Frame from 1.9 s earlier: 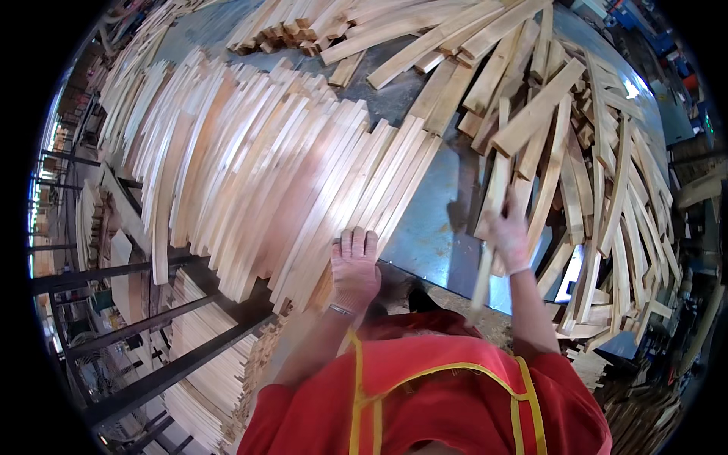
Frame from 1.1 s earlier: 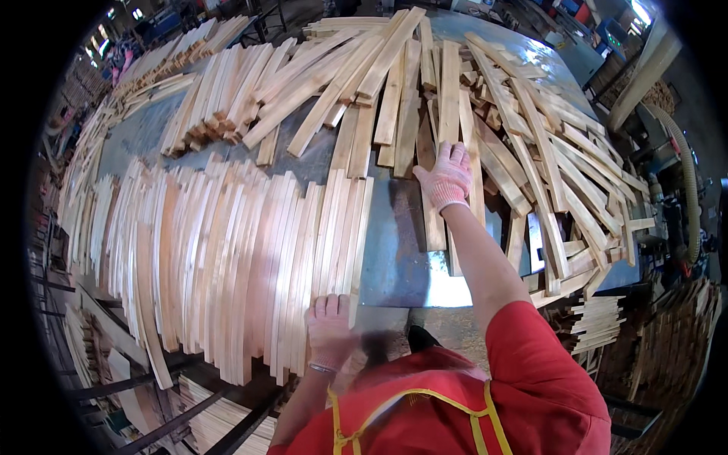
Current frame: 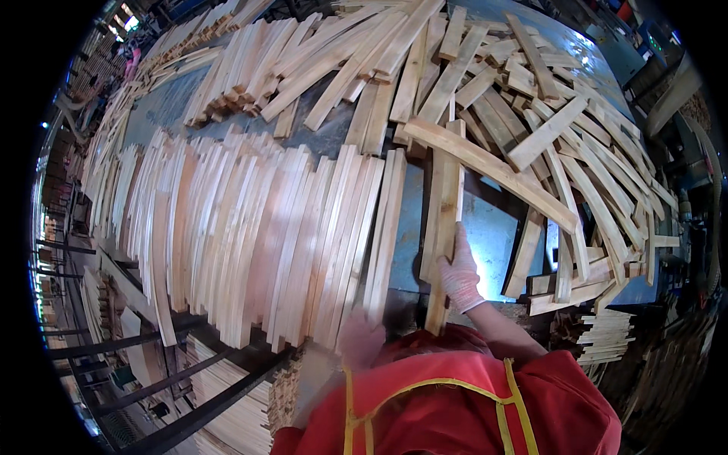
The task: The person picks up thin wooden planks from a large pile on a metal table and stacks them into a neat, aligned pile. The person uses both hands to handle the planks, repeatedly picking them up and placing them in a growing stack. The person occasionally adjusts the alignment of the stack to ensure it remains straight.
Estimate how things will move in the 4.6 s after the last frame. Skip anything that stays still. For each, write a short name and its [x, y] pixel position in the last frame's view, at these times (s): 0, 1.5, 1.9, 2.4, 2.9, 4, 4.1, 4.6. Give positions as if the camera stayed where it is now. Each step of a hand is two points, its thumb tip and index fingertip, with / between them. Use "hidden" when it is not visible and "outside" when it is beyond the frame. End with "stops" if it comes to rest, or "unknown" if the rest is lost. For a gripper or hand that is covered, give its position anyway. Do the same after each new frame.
small bunch of wooden planks: [444, 222] [449, 214] [432, 247] [394, 240] [394, 251] hidden hidden hidden
thin wooden plank: hidden hidden hidden hidden [349, 233] [149, 271] [150, 265] hidden
left hand: [379, 326]/[366, 315] [437, 295]/[438, 256] [427, 335]/[417, 317] [397, 299]/[378, 275] [374, 231]/[358, 223] [165, 265]/[154, 255] [164, 265]/[154, 253] [250, 318]/[250, 322]
right hand: [443, 257]/[460, 223] [452, 241]/[443, 226] [437, 278]/[443, 258] [398, 182]/[397, 160] [417, 191]/[412, 168] [415, 253]/[431, 231] [415, 254]/[432, 232] [402, 257]/[428, 231]

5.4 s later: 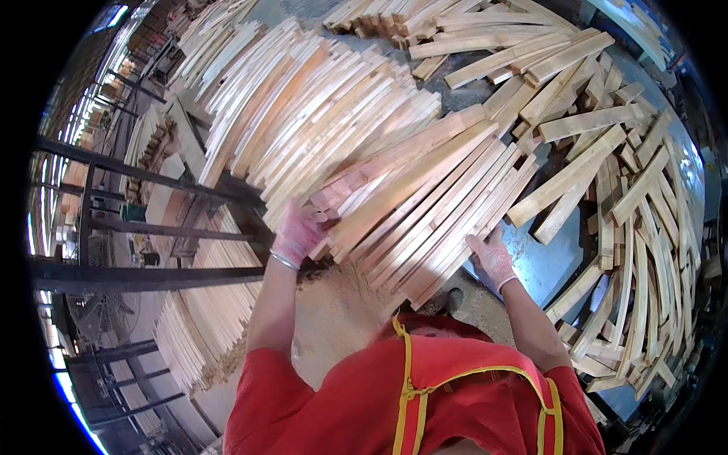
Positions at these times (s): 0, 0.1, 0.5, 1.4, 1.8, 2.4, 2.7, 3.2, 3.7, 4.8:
bunch of pinkish wooden planks: [392, 165] [403, 163] [424, 151] [406, 157] [380, 166] hidden hidden hidden hidden hidden
orange-brown wooden plank: hidden hidden [574, 176] [575, 149] [505, 203] [505, 203] [505, 203] hidden hidden hidden
pale wooden plank: hidden hidden hidden [585, 181] [566, 158] [497, 226] [503, 238] [480, 214] [480, 214] hidden
brown wooden plank: hidden hidden hidden hidden hidden [581, 158] [581, 158] [582, 157] [515, 230] [500, 212]
left hand: [294, 196]/[323, 212] [319, 195]/[316, 204] [392, 179]/[387, 160] [389, 203]/[370, 187] [344, 192]/[336, 165] [445, 278]/[460, 266] [444, 270]/[449, 247] [453, 252]/[463, 224] [467, 258]/[473, 225] [469, 253]/[485, 226]
right hand: [468, 239]/[494, 223] [474, 238]/[500, 223] [477, 237]/[502, 223] [520, 180]/[529, 165] [570, 215]/[569, 188] [465, 309]/[489, 284] [460, 308]/[486, 285] [564, 171]/[569, 171] [495, 261]/[503, 251] [578, 182]/[573, 180]

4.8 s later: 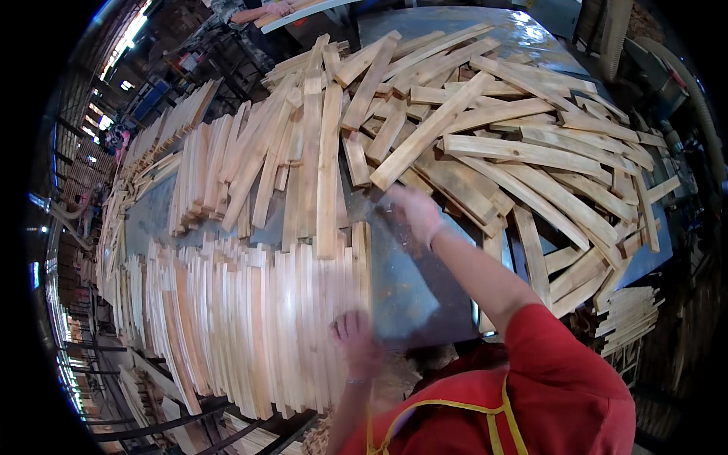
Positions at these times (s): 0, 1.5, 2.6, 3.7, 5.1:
light wooden plank: hidden [456, 221] [381, 277] [381, 277] hidden
tan wooden plank: hidden hidden [451, 186] [388, 292] [388, 292]
cream wooden plank: hidden hidden hidden [424, 135] [406, 289]
left hand: [375, 336]/[364, 309] [385, 331]/[367, 306] [386, 329]/[375, 307] [412, 330]/[393, 302] [405, 345]/[384, 331]
right hand: [395, 200]/[395, 199] [446, 226]/[459, 208] [443, 194]/[450, 165] [453, 141]/[444, 107] [405, 261]/[393, 244]

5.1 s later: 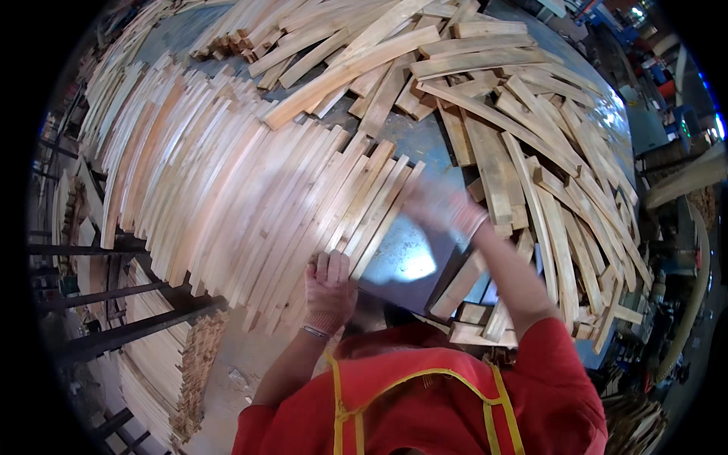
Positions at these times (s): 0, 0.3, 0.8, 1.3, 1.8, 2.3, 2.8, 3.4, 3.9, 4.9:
long tan wooden plank: [500, 119] [464, 92] [432, 247] [373, 260] [367, 246] hidden hidden hidden hidden hidden
thin pale wooden plank: hidden hidden hidden hidden [304, 195] [177, 213] [116, 181] hidden hidden hidden
yellowish wooden plank: hidden hidden hidden hidden hidden hidden hidden [366, 248] [360, 245] [173, 191]
left hand: [355, 283]/[345, 258] [352, 286]/[351, 265] [354, 300]/[344, 263] [343, 280]/[334, 257] [325, 211]/[314, 203] [185, 218]/[180, 222] [123, 210]/[111, 204] [347, 286]/[337, 259] [369, 225]/[357, 206] [179, 209]/[177, 199]
right hand: [410, 204]/[406, 182] [487, 106]/[492, 98] [429, 253]/[441, 255] [404, 142]/[411, 130] [387, 244]/[396, 221] [370, 248]/[406, 227] [375, 253]/[404, 237] [389, 174]/[400, 140] [407, 232]/[425, 213] [233, 204]/[254, 176]

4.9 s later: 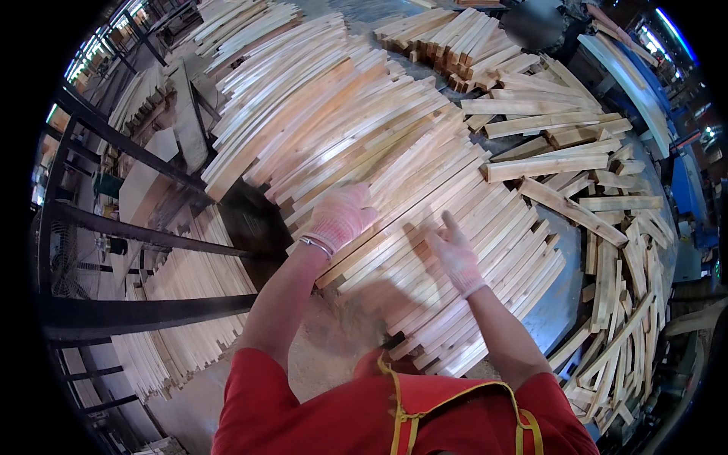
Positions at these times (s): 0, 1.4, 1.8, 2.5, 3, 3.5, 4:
bunch of tan wooden planks: [409, 188] [422, 213] [350, 149] [365, 169] hidden hidden hidden
large bundle of wooden planks: [495, 296] [495, 296] [495, 296] [487, 301] [500, 295] [534, 290] [542, 322]
left hand: [372, 208]/[365, 193] [405, 224]/[384, 207] [329, 145]/[321, 129] [348, 335]/[344, 327] [462, 314]/[448, 291] [524, 293]/[504, 261] [513, 284]/[525, 245]
right hand: [435, 235]/[451, 214] [418, 231]/[427, 236] [342, 164]/[357, 140] [514, 305]/[530, 309] [532, 306]/[533, 307] [565, 307]/[565, 298] [575, 341]/[581, 325]

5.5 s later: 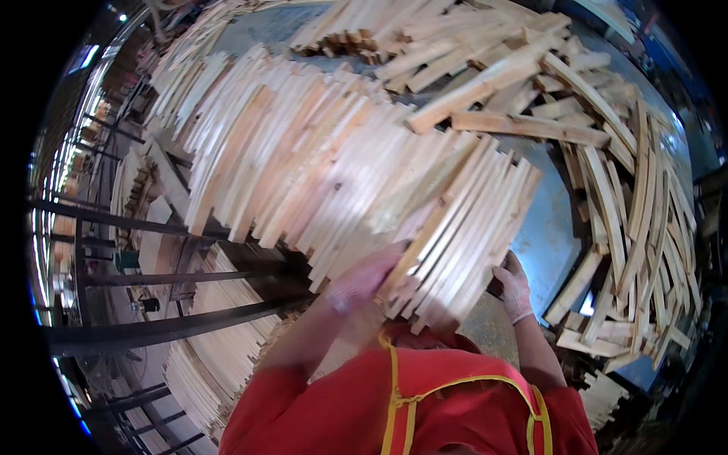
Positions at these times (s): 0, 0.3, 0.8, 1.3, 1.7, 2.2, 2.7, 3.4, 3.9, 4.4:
large bundle of wooden planks: [461, 233] [458, 234] [477, 240] [462, 236] stops
whitish wooden plank: hidden hidden hidden [457, 202] [437, 163] [293, 172] [215, 169] hidden hidden hidden
pale knotted wooden plank: hidden hidden hidden hidden hidden hidden hidden [487, 223] [382, 136] [219, 171]
tan narrow wooden plank: hidden hidden hidden hidden hidden hidden hidden hidden [482, 232] [494, 246]
left hand: [398, 265]/[405, 255] [373, 247]/[381, 209] [311, 216]/[301, 187] [456, 263]/[450, 233] [437, 178]/[427, 152] [290, 189]/[283, 186] [235, 182]/[213, 159] [467, 264]/[459, 234] [377, 151]/[372, 129] [237, 171]/[220, 153]
right hand: [493, 269]/[494, 250] [498, 268]/[506, 247] [513, 248]/[523, 235] [509, 151]/[509, 137] [488, 253]/[497, 232] [480, 256]/[510, 236] [475, 257]/[500, 243] [513, 173]/[513, 154] [461, 270]/[474, 249] [460, 302]/[476, 284]

